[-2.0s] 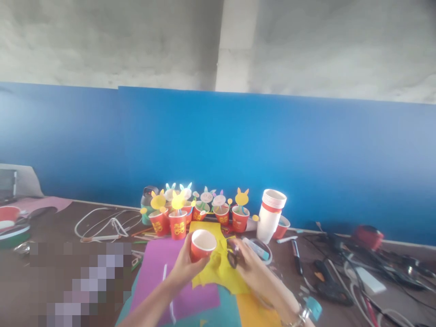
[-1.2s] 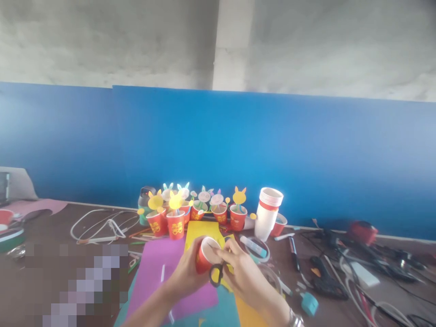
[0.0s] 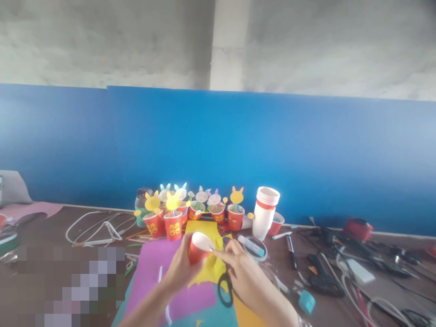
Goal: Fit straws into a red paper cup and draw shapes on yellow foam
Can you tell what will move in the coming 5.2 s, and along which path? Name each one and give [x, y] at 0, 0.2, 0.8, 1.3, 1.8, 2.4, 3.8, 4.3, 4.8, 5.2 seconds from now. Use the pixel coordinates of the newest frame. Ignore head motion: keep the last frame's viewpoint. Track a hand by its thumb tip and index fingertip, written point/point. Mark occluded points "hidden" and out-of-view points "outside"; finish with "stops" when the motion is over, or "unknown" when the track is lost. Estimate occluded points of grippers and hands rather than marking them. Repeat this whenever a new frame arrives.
red paper cup: [200, 248] [199, 245] [197, 253] [202, 250] [206, 254] [207, 256] [224, 282] [211, 261] [195, 254] [201, 257]
black-handled scissors: [225, 278] [230, 267] [224, 294] stops
thin tan straw stick: hidden hidden [231, 258] [240, 245] [220, 261] [228, 278] [233, 296] [221, 248] [278, 227] [250, 252]
left hand: [204, 258]/[201, 239] [206, 251]/[198, 234] [201, 249]/[203, 237] [209, 258]/[203, 239] [209, 265]/[206, 241] [206, 264]/[206, 242] [233, 321]/[229, 261] [227, 277]/[219, 249] [194, 247]/[205, 244] [193, 240]/[208, 246]
right hand: [237, 267]/[212, 251] [242, 268]/[219, 251] [239, 264]/[233, 260] [251, 254]/[242, 251] [223, 263]/[228, 281] [218, 261]/[221, 284] [230, 238]/[230, 260] [233, 232]/[226, 242] [279, 218]/[278, 225] [251, 225]/[248, 241]

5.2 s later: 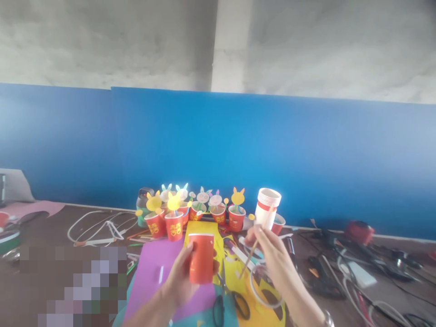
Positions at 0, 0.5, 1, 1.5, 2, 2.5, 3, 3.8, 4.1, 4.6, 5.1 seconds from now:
red paper cup: [202, 258] [197, 251] [196, 245] [194, 245] [197, 249] [200, 250] [199, 250] [196, 245] [194, 244] [197, 245] [200, 247]
black-handled scissors: [225, 292] [225, 292] [221, 281] [228, 278] [222, 255] [217, 253] [217, 254] [221, 252] [227, 252] [216, 296] [219, 301]
thin tan straw stick: [251, 253] [237, 258] hidden hidden hidden hidden hidden hidden hidden hidden [234, 246]
left hand: [195, 241]/[210, 247] [194, 240]/[201, 243] [194, 240]/[196, 231] [192, 238]/[198, 233] [194, 237]/[203, 239] [196, 238]/[206, 237] [196, 238]/[205, 237] [192, 237]/[200, 236] [196, 241]/[196, 231] [209, 255]/[194, 232] [210, 258]/[203, 238]
right hand: [252, 226]/[249, 242] [241, 255]/[236, 264] [235, 310]/[225, 289] [240, 289]/[234, 286] [227, 261]/[217, 250] [222, 261]/[211, 245] [223, 261]/[212, 244] [222, 260]/[218, 255] [232, 262]/[226, 257] [228, 311]/[219, 294] [243, 259]/[238, 260]

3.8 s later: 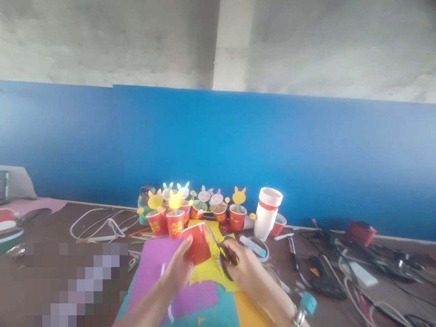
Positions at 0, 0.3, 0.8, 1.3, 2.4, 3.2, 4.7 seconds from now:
red paper cup: [198, 243] [195, 242] [198, 244] [201, 246] [207, 251] [206, 252] [212, 256]
black-handled scissors: [222, 251] [228, 251] [217, 294] [220, 299] stops
thin tan straw stick: hidden hidden hidden [235, 245] [228, 258] [227, 262] [223, 264]
left hand: [193, 235]/[201, 235] [197, 239]/[197, 230] [210, 254]/[195, 230] [211, 256]/[204, 237] [212, 266]/[206, 239] [212, 265]/[205, 239] [221, 272]/[215, 248]
right hand: [223, 259]/[219, 253] [233, 261]/[227, 255] [228, 309]/[220, 292] [244, 258]/[239, 259] [236, 261]/[225, 267] [232, 262]/[227, 274] [239, 277]/[248, 301]

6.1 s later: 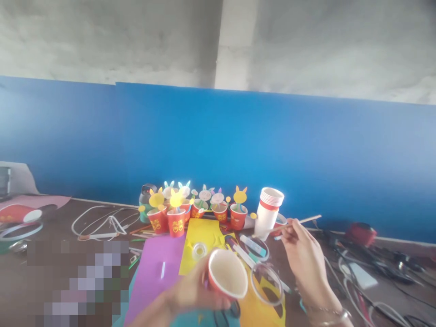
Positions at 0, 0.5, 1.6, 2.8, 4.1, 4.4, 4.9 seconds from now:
red paper cup: [225, 276] [222, 265] [221, 272] [191, 234] [217, 256] [218, 258] [221, 261]
thin tan straw stick: [248, 245] [268, 237] [228, 259] [274, 197] [206, 229] [207, 229] [215, 220]
left hand: [230, 317]/[230, 266] [217, 280]/[220, 251] [218, 277]/[223, 261] [186, 224]/[193, 225] [212, 249]/[214, 244] [213, 250]/[211, 252] [212, 247]/[213, 251]

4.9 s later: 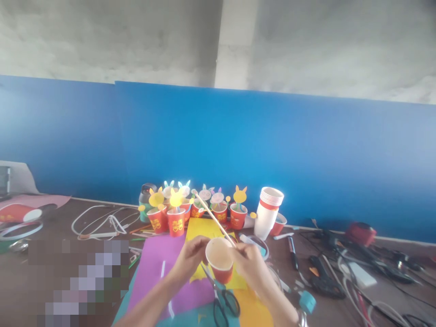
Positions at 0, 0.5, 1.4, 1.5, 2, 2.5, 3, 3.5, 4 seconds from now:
red paper cup: [221, 260] [226, 265] [225, 250] [224, 252] [218, 257] [215, 258] [217, 252] [222, 268] [221, 267]
thin tan straw stick: [215, 219] [228, 215] [212, 229] [209, 236] [176, 261] [202, 238] [215, 219] [198, 239] [204, 248]
left hand: [212, 246]/[213, 250] [212, 252]/[210, 259] [206, 241]/[203, 245] [212, 245]/[210, 244] [207, 250]/[208, 254] [210, 245]/[209, 249] [222, 272]/[220, 241] [222, 286]/[230, 254] [219, 277]/[228, 249]
right hand: [227, 249]/[240, 261] [231, 244]/[240, 259] [236, 249]/[247, 259] [233, 252]/[242, 263] [222, 265]/[224, 276] [224, 258]/[232, 270] [229, 242]/[229, 249] [229, 253]/[222, 259] [228, 256]/[229, 264]

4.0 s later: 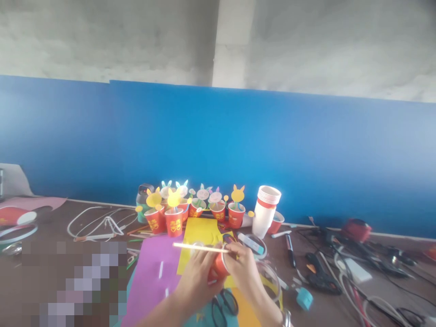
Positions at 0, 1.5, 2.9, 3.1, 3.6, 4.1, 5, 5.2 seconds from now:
red paper cup: [219, 266] [205, 248] [189, 241] [185, 240] [191, 246] [191, 241] [195, 244] [196, 244]
black-handled scissors: [221, 304] [221, 304] [215, 301] [210, 298] [209, 288] [198, 304] [200, 305] [200, 306]
thin tan straw stick: [202, 248] hidden [230, 273] stops
left hand: [217, 276]/[226, 248] [215, 263]/[205, 234] [188, 229]/[192, 233] [186, 231]/[190, 233] [194, 240]/[194, 235] [190, 235]/[190, 235] unknown

